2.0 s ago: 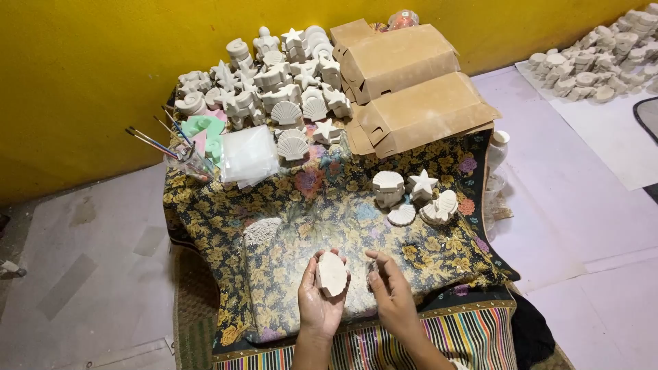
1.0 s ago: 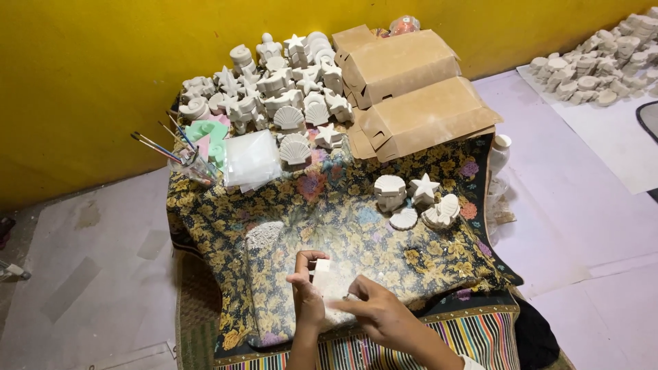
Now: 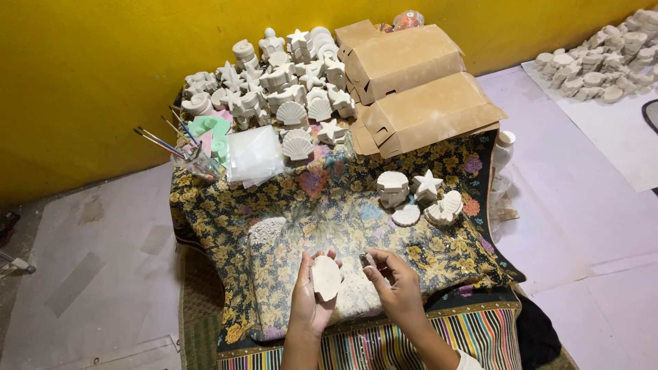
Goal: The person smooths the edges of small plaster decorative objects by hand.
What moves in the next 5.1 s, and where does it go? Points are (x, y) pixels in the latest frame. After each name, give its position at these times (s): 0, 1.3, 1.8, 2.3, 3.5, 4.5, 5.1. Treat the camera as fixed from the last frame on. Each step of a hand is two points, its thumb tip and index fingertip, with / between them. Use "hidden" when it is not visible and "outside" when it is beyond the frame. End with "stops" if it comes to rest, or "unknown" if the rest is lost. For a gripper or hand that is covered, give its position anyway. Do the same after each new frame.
white plaster seashell: (326, 277) (336, 290) (336, 288) (330, 282) (330, 276) (322, 280) (327, 289)
small gray sandpaper piece: (367, 260) (334, 280) (340, 272) (334, 284) (382, 254) (366, 252) (340, 276)
left hand: (302, 256)/(321, 252) (329, 268)/(344, 270) (324, 265)/(340, 265) (319, 262)/(332, 260) (303, 260)/(326, 251) (297, 268)/(316, 261) (313, 280)/(316, 275)
right hand: (366, 268)/(365, 253) (337, 288)/(332, 278) (341, 279)/(338, 268) (338, 291)/(333, 280) (380, 262)/(377, 238) (363, 261)/(361, 241) (340, 285)/(337, 274)

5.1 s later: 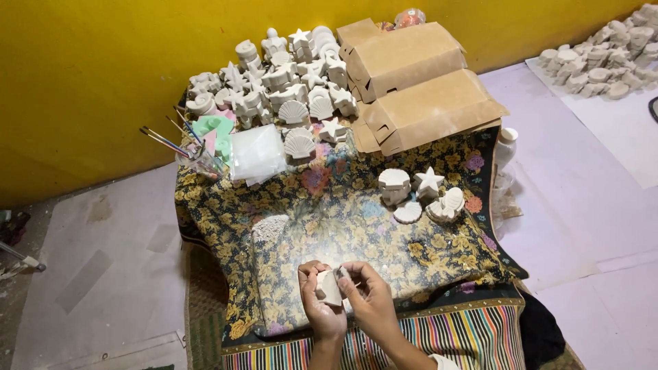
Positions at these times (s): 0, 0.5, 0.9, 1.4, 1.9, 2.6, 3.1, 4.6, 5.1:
white plaster seashell: (329, 287) (327, 290) (332, 293) (330, 293) (328, 279) (343, 269) (342, 267) (342, 273) (340, 275)
small gray sandpaper piece: (341, 273) (332, 279) (337, 274) (332, 280) (376, 260) (372, 262) (369, 264) (342, 281) (351, 272)
left hand: (315, 278)/(318, 273) (320, 286)/(319, 277) (325, 286)/(319, 277) (325, 287)/(317, 276) (302, 268)/(314, 265) (319, 271)/(330, 270) (320, 253)/(345, 249) (324, 264)/(345, 254) (324, 263)/(343, 252)
right hand: (341, 283)/(338, 272) (334, 288)/(329, 280) (337, 283)/(332, 275) (331, 290)/(329, 286) (375, 266)/(366, 252) (356, 268)/(349, 278) (355, 263)/(352, 255) (345, 289)/(339, 278) (353, 282)/(350, 275)

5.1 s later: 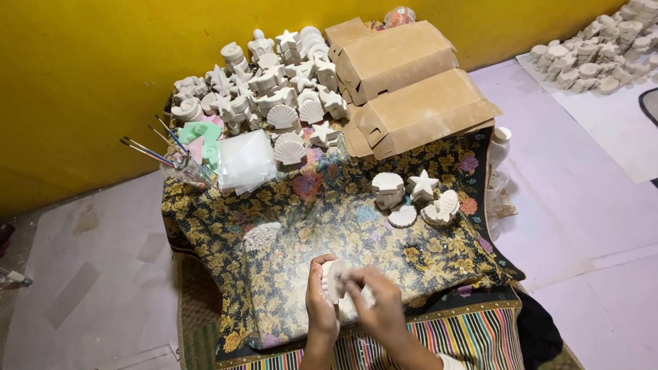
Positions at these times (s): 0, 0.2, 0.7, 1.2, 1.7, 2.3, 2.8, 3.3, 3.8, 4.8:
small gray sandpaper piece: (343, 279) (338, 278) (336, 285) (341, 264) (330, 289) (337, 271) (333, 282) (332, 284) (339, 266) (340, 267)
right hand: (346, 288)/(342, 281) (341, 285)/(335, 280) (340, 293)/(333, 284) (345, 271)/(340, 266) (335, 299)/(328, 287) (337, 279)/(334, 273) (334, 291)/(332, 278) (335, 293)/(331, 282) (344, 275)/(339, 261) (340, 274)/(336, 274)

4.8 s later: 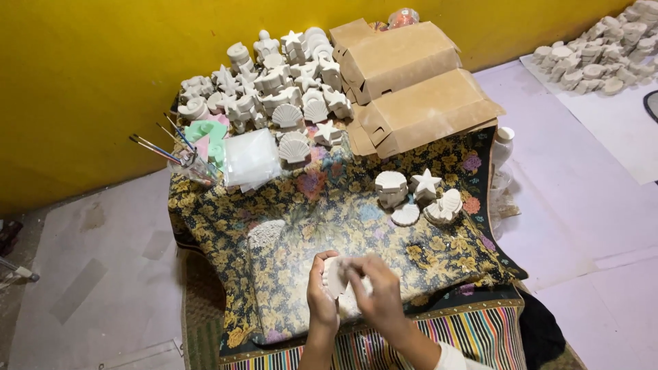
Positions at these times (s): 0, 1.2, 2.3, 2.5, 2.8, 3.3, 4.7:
white plaster seashell: (334, 276) (334, 278) (324, 262) (321, 258) (322, 255) (322, 263) (322, 269)
small gray sandpaper piece: (345, 264) (336, 262) (331, 241) (321, 269) (371, 248) hidden hidden
left hand: (319, 264)/(338, 253) (320, 265)/(341, 255) (309, 251)/(327, 240) (305, 250)/(322, 237) (302, 247)/(320, 231) (298, 259)/(324, 245) (310, 262)/(319, 240)
right hand: (345, 271)/(342, 272) (338, 268)/(334, 258) (338, 246)/(332, 235) (329, 275)/(319, 265) (370, 258)/(365, 234) (349, 297)/(316, 278) (357, 297)/(316, 264)

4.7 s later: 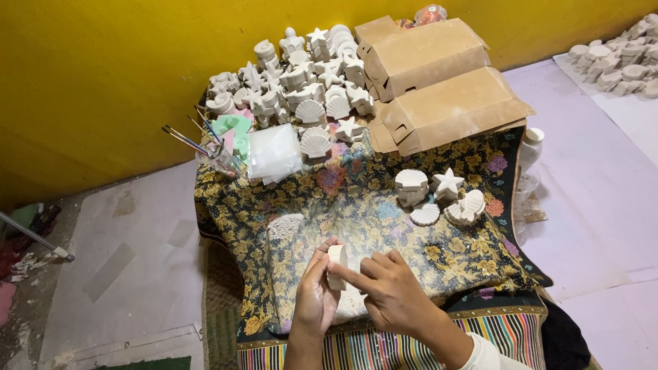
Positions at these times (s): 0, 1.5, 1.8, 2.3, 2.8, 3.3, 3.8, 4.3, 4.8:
small gray sandpaper piece: hidden hidden hidden hidden (379, 260) (342, 260) (338, 291) (339, 293) (344, 289)
left hand: (326, 259)/(336, 238) (312, 253)/(331, 234) (313, 254)/(331, 236) (311, 253)/(331, 240) (312, 251)/(336, 242) (325, 260)/(339, 243) stops
right hand: (371, 296)/(332, 260) (370, 311)/(334, 290) (372, 286)/(345, 243) (381, 285)/(366, 238) (379, 268)/(378, 230) (343, 268)/(340, 257) (350, 297)/(337, 289) (353, 297)/(340, 290) (356, 287)/(344, 289)

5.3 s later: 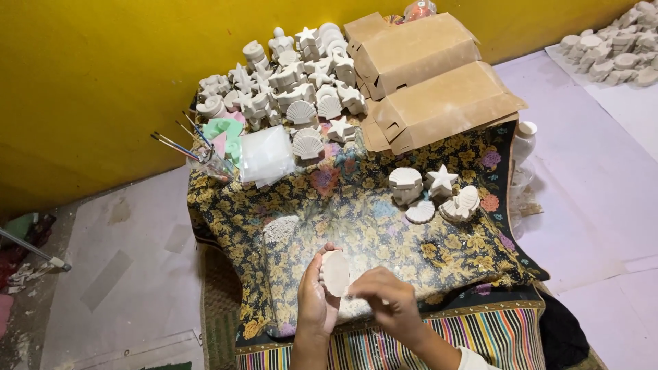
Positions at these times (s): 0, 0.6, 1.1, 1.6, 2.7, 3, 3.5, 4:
white plaster seashell: (334, 273) (336, 276) (333, 271) (342, 281) (346, 288) stops
small gray sandpaper piece: (349, 296) (336, 276) (332, 291) (346, 269) (342, 261) (341, 278) (346, 275) (349, 267)
left hand: (316, 259)/(332, 244) (318, 261)/(334, 247) (315, 258)/(329, 246) (325, 265)/(338, 250) (327, 271)/(344, 259) (325, 271)/(345, 260) (329, 275)/(347, 260) (328, 275)/(343, 256)
right hand: (359, 292)/(351, 293) (347, 277)/(338, 274) (345, 289)/(334, 288) (357, 277)/(349, 266) (356, 268)/(348, 257) (344, 291)/(342, 272) (346, 284)/(347, 271) (349, 275)/(349, 264)

